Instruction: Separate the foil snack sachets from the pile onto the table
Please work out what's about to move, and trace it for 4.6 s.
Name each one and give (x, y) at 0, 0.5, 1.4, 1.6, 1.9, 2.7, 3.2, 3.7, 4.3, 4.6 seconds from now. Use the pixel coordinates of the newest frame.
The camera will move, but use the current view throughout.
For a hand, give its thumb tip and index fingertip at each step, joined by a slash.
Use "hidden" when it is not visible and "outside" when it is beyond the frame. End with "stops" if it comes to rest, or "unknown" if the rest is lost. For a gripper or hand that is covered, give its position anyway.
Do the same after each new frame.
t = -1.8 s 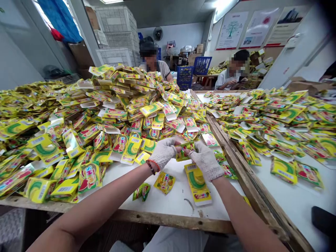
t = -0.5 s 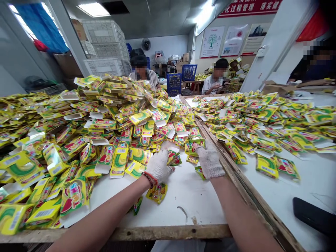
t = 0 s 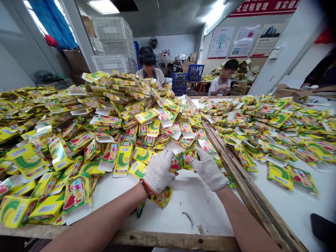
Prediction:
green foil sachet: hidden hidden hidden hidden hidden (175, 162) (169, 176) stops
yellow foil sachets: hidden hidden hidden hidden hidden (197, 161) (177, 160) (185, 156) stops
yellow snack carton: (139, 169) (139, 169) (139, 169) (139, 169) (139, 169) (139, 169) (139, 169) (149, 178) (164, 187) (166, 179)
left hand: (176, 174)/(174, 159) (178, 172)/(177, 158) (172, 169)/(175, 153) (173, 169)/(177, 155) (179, 163)/(177, 157) (179, 166)/(177, 164) (175, 156)/(170, 159) (151, 168)/(159, 162) (169, 172)/(170, 166) (158, 187)/(165, 171)
right hand: (187, 155)/(189, 154) (186, 157)/(188, 158) (186, 160)/(182, 157) (181, 166)/(178, 166) (180, 161)/(184, 166) (198, 163)/(196, 156) (179, 157)/(183, 159) (182, 155)/(183, 156) (183, 155)/(184, 155) (185, 152)/(185, 153)

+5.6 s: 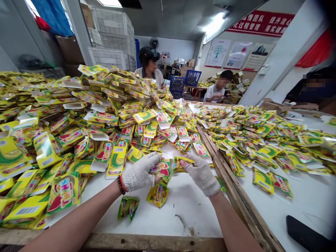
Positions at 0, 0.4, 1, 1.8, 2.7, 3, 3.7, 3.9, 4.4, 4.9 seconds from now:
green foil sachet: (165, 178) (165, 178) (165, 178) (165, 178) (161, 167) (160, 166) (158, 159) (160, 158) hidden hidden
yellow foil sachets: (182, 164) (179, 170) (178, 162) hidden hidden hidden hidden hidden hidden hidden
yellow snack carton: (162, 170) (162, 171) (166, 164) (213, 138) hidden hidden hidden hidden hidden hidden
yellow foil sachets: hidden hidden hidden hidden (179, 164) (172, 167) (165, 164) (168, 163) (178, 160) (179, 155)
yellow snack carton: (135, 154) (135, 154) (135, 154) (135, 154) (135, 154) (135, 154) (135, 154) (135, 154) (145, 162) (154, 169)
left hand: (162, 177)/(164, 163) (158, 175)/(165, 161) (164, 173)/(167, 159) (167, 167)/(166, 158) (163, 164)/(162, 161) (163, 161)/(161, 160) (160, 154)/(156, 156) (164, 158)/(160, 158) (138, 162)/(150, 154) (153, 178)/(158, 165)
right hand: (180, 161)/(179, 162) (175, 168)/(175, 169) (178, 161)/(176, 159) (218, 147)/(219, 148) (181, 164)/(185, 162) (172, 167)/(176, 164) (166, 163)/(169, 165) (166, 163)/(171, 165) (173, 160)/(174, 158) (178, 155)/(179, 153)

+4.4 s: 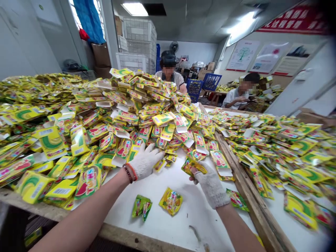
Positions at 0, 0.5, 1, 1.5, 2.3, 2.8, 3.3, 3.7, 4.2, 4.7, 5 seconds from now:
yellow foil sachets: (193, 167) (195, 162) (184, 175) (183, 173) hidden hidden hidden hidden hidden hidden hidden
yellow snack carton: (158, 164) (167, 172) (169, 174) (172, 173) (179, 172) hidden hidden hidden hidden hidden hidden
green foil sachets: (142, 207) (142, 207) (142, 207) (142, 207) (142, 207) (160, 191) (175, 178) (168, 167) (172, 169) (183, 172) (182, 173)
yellow foil sachets: hidden hidden hidden hidden hidden hidden (186, 165) (177, 170) (187, 172) (191, 169) (186, 171)
left hand: (152, 163)/(165, 156) (166, 181)/(171, 169) (171, 179)/(173, 167) (172, 178)/(177, 164) (179, 180)/(181, 160) unknown
right hand: (188, 166)/(189, 164) (194, 162)/(194, 160) (183, 174)/(182, 172) (184, 173)/(181, 173) (186, 172)/(182, 174) (216, 175)/(213, 173) (191, 168)/(193, 170) (180, 175)/(183, 179) (191, 171)/(193, 169) (190, 167)/(191, 172) (188, 166)/(187, 169)

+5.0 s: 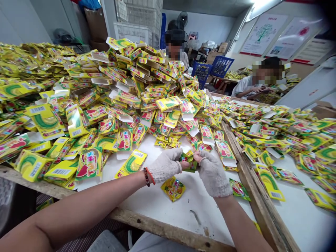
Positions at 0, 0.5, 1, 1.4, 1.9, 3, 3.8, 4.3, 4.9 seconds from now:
green foil sachets: (189, 162) (174, 149) (181, 157) hidden hidden hidden hidden hidden hidden
yellow foil sachets: (193, 160) (190, 162) (188, 155) (189, 159) (193, 157) (190, 166) hidden hidden hidden
yellow snack carton: (131, 164) (131, 164) (131, 164) hidden hidden (181, 167) (185, 169) hidden hidden
yellow foil sachet: (173, 188) (173, 188) (173, 188) (173, 188) (173, 188) (173, 188) (173, 188) (179, 189) (183, 163)
green foil sachet: (227, 187) (227, 187) (227, 187) (227, 187) (227, 187) (227, 187) (227, 187) (227, 187) (191, 164)
left hand: (193, 165)/(186, 166) (177, 148)/(175, 147) (186, 151)/(184, 153) (169, 152)/(170, 150) unknown
right hand: (195, 154)/(194, 158) (189, 166)/(191, 157) (185, 153)/(189, 161) (187, 157)/(188, 154) (193, 154)/(192, 152) (189, 163)/(186, 162) (188, 167)/(190, 172) (246, 187)/(234, 172) (191, 160)/(197, 165)

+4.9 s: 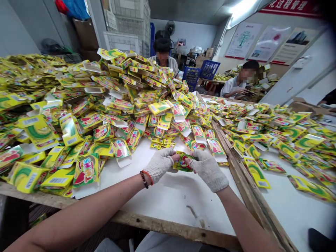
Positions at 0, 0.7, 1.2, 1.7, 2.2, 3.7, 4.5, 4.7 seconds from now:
green foil sachet: (184, 162) (183, 160) (191, 155) (184, 166) (186, 168) hidden hidden hidden
yellow snack carton: hidden (140, 124) (166, 161) (170, 165) (175, 169) (210, 150) hidden hidden
left hand: (183, 156)/(180, 158) (140, 139)/(144, 140) (170, 171)/(165, 158) (169, 171)/(172, 160) (171, 175)/(176, 160) (180, 144)/(178, 146) (178, 155)/(178, 153) (179, 155)/(178, 151)
right hand: (184, 159)/(190, 162) (184, 157)/(184, 156) (192, 152)/(191, 152) (185, 161)/(184, 161) (185, 163)/(184, 164) (224, 154)/(222, 155) (181, 159)/(184, 162) (180, 159)/(185, 163)

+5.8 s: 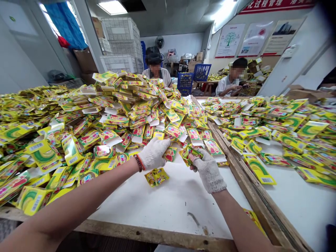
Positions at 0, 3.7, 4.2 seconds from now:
left hand: (165, 159)/(171, 147) (16, 146)/(3, 146) unknown

